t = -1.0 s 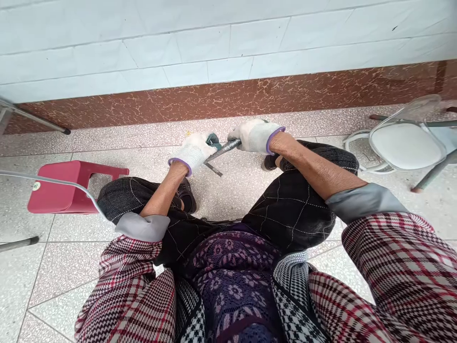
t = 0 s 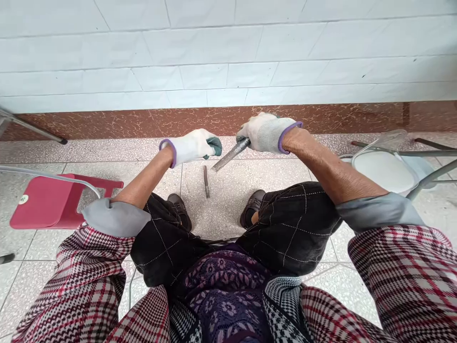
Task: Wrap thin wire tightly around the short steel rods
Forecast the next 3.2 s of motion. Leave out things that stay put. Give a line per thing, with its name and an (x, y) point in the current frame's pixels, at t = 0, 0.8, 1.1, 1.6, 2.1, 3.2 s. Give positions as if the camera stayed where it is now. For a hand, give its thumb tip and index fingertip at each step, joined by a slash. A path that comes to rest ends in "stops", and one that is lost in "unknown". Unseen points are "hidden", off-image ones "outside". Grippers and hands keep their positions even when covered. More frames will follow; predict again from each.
thick steel rod wrapped with wire: (231, 154) (253, 157) (246, 138) (230, 96) (203, 125) (227, 139)
thin short dark steel rod: (206, 181) hidden hidden (212, 187) (213, 183) (227, 167)
right hand: (247, 147)/(245, 148) (269, 146)/(266, 149) unknown

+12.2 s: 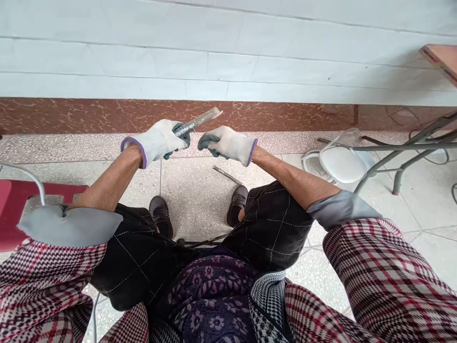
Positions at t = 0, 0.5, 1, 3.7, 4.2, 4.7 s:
thick steel rod wrapped with wire: (196, 122) (201, 125) (205, 128) (185, 123) (189, 138) (195, 157)
thin short dark steel rod: (228, 175) (225, 178) (221, 181) (219, 195) (203, 188) (202, 189)

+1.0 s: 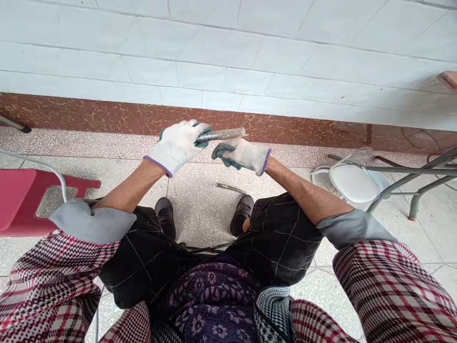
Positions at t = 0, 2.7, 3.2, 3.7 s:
thick steel rod wrapped with wire: (219, 135) (200, 129) (202, 143) (206, 162)
thin short dark steel rod: (231, 188) (227, 201) (212, 193) (210, 194)
left hand: (205, 142)/(207, 132) (186, 146)/(188, 144) (188, 155)/(187, 153) (187, 163)/(187, 162)
right hand: (216, 158)/(213, 159) (210, 165)/(205, 166) (216, 155)/(212, 158) (221, 157)/(219, 159)

